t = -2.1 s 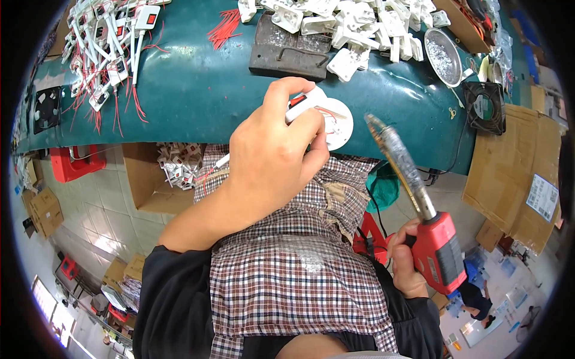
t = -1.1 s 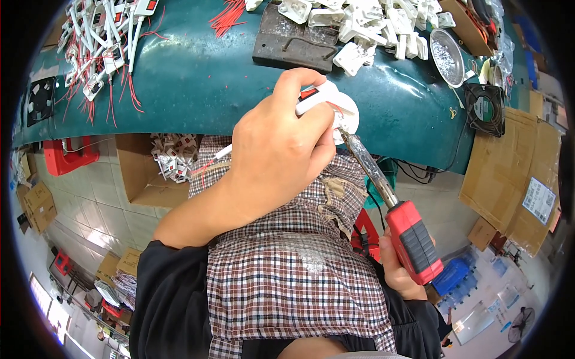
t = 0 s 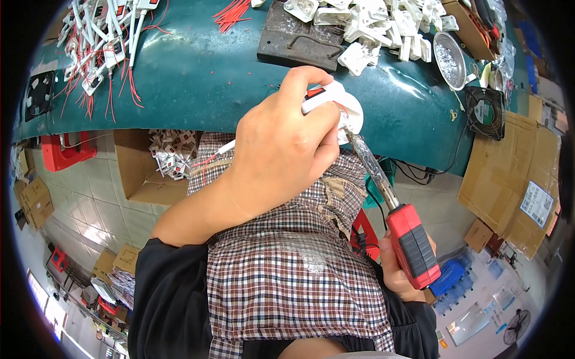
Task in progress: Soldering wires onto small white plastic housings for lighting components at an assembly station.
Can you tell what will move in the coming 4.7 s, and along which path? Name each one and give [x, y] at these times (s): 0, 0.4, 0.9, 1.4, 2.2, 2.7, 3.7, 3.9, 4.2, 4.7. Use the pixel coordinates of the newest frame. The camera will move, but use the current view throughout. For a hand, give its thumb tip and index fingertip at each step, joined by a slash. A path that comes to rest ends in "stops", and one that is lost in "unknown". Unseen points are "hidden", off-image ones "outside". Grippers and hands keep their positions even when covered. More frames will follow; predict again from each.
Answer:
red soldering gun: [406, 224] [446, 225] [439, 54] [462, 94] [381, 123] [422, 104] [440, 132] [457, 136] [475, 118] [454, 95]
white switch housing with red wires: [320, 95] [321, 94] [313, 97] [301, 70] hidden hidden hidden hidden hidden hidden
white plastic base: [347, 120] [347, 120] [347, 120] [345, 108] hidden hidden hidden hidden hidden hidden
white switch housing with red wires: [148, 4] [148, 4] [148, 4] [148, 4] [148, 4] [148, 4] outside outside [289, 11] [327, 97]
white plastic base: [405, 48] [405, 48] [405, 48] [406, 62] [351, 122] [348, 126] [345, 122] stops
right hand: [378, 239]/[389, 233] [406, 228]/[411, 224] [407, 64]/[444, 61] [407, 90]/[438, 83] [361, 132]/[384, 111] [350, 130]/[384, 90] [374, 138]/[411, 116] [389, 141]/[422, 123] [390, 126]/[432, 97] [371, 109]/[415, 83]

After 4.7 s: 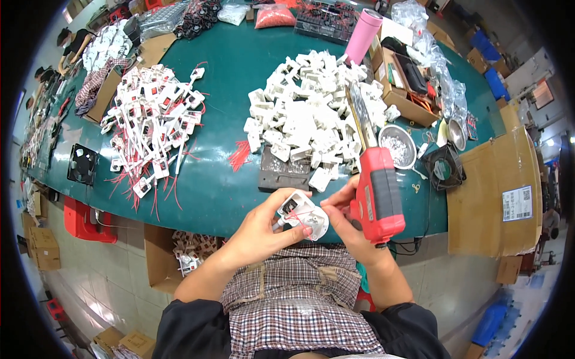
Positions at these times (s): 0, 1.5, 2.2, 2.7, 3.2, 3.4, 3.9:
red soldering gun: [376, 180] [369, 209] [366, 210] [396, 231] [391, 271] [387, 274] [382, 274]
white switch housing with red wires: [295, 208] [290, 235] [290, 240] [282, 220] [293, 222] stops
left hand: [308, 227]/[304, 198] [306, 239]/[301, 226] [305, 243]/[300, 230] [297, 224]/[289, 218] [306, 221]/[298, 218] stops
right hand: [326, 209]/[346, 185] [318, 233]/[339, 215] [320, 238]/[338, 218] [360, 264]/[370, 229] [362, 294]/[365, 283] [360, 297]/[362, 284] [358, 294]/[359, 286]

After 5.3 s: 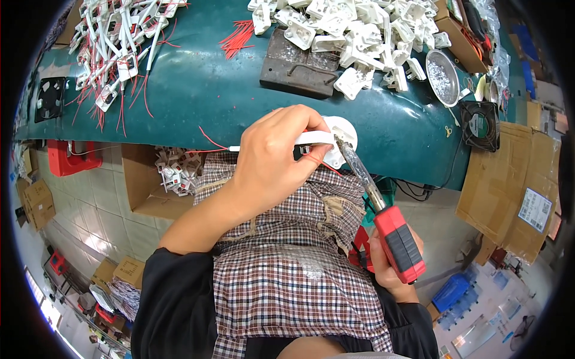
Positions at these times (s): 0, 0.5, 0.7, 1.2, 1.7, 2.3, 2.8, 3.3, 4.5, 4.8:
red soldering gun: [394, 229] [424, 220] [428, 193] [397, 158] [401, 142] [395, 134] [401, 129] [401, 127] [399, 130] [397, 131]
white switch housing with red wires: [314, 140] [316, 141] [315, 136] [328, 136] [331, 128] [337, 117] [322, 113] [330, 118] stops
left hand: [323, 146]/[317, 132] [324, 148]/[317, 135] [325, 143]/[319, 130] [333, 146]/[328, 130] [335, 139]/[330, 121] [334, 135]/[346, 110] [331, 135]/[352, 112] [346, 151]/[342, 144] stops
right hand: [368, 239]/[378, 233] [381, 228]/[384, 224] [364, 206]/[388, 183] [347, 170]/[376, 152] [353, 157]/[378, 136] [352, 152]/[379, 129] [354, 147]/[382, 123] [354, 142]/[373, 127] [355, 146]/[378, 130] [350, 148]/[372, 131]

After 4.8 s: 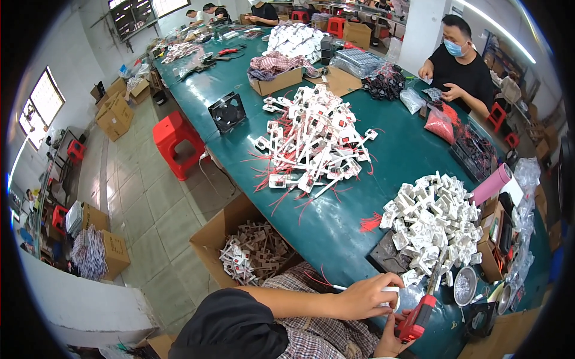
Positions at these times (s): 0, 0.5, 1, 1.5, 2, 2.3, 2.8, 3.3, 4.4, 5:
red soldering gun: [420, 313] [414, 319] [407, 320] [405, 327] [408, 322] [407, 320] [424, 343] outside outside outside
white switch housing with red wires: [390, 291] [385, 290] [380, 284] [382, 285] [384, 287] [383, 287] [382, 292] stops
left hand: [387, 311]/[388, 304] [383, 311]/[385, 304] [378, 303]/[380, 297] unknown
right hand: [385, 316]/[404, 310] [384, 320]/[408, 313] [382, 320]/[405, 315] [380, 324]/[403, 319] [379, 317]/[408, 315] [381, 316]/[410, 313] [388, 341]/[408, 334] outside outside outside

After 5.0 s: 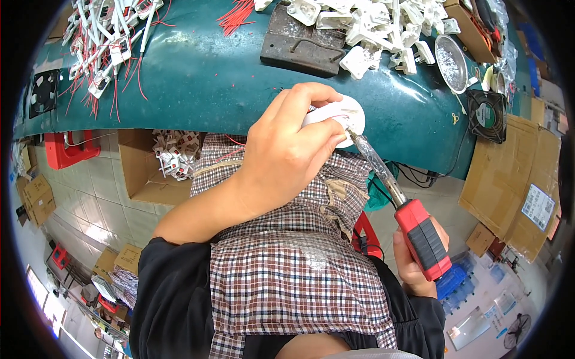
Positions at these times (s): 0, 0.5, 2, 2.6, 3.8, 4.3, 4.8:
red soldering gun: [417, 226] [434, 231] [450, 118] [415, 138] [413, 105] [401, 104] [425, 113]
white switch housing with red wires: [324, 112] [321, 111] [315, 102] [209, 97] hidden hidden hidden
white plastic base: [346, 124] [346, 124] [346, 124] [251, 124] hidden hidden hidden
white plastic base: [408, 60] [408, 60] [412, 93] [357, 121] [348, 120] [346, 130] [343, 131]
left hand: [335, 136]/[333, 127] [333, 136]/[333, 128] [327, 130]/[323, 124] [237, 129]/[226, 124] [323, 146]/[345, 135] [338, 151]/[339, 144] [319, 118]/[312, 100]
right hand: [395, 232]/[405, 229] [400, 237]/[410, 232] [408, 112]/[430, 106] [362, 135]/[389, 119] [356, 129]/[380, 103] [357, 121]/[380, 101] [379, 121]/[402, 103]

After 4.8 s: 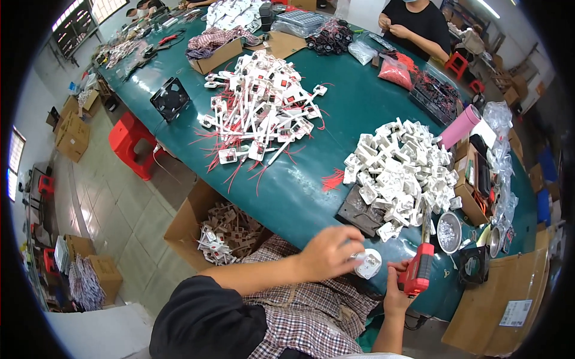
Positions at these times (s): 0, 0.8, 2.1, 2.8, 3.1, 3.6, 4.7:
red soldering gun: [420, 266] [430, 281] [469, 235] [425, 260] [414, 264] [412, 262] [432, 285]
white switch housing with red wires: [320, 90] [319, 90] [424, 224] [387, 247] [383, 243] [375, 252] [368, 259]
left hand: [357, 258]/[358, 247] [312, 102]/[312, 101] [363, 239]/[369, 227] [368, 261]/[383, 238] [378, 264]/[378, 240] [370, 266]/[366, 249] [356, 267]/[357, 258]
right hand: [389, 270]/[406, 259] [401, 283]/[416, 273] [424, 236]/[446, 224] [382, 257]/[408, 247] [374, 265]/[399, 253] [368, 270]/[390, 256] [392, 290]/[410, 274]

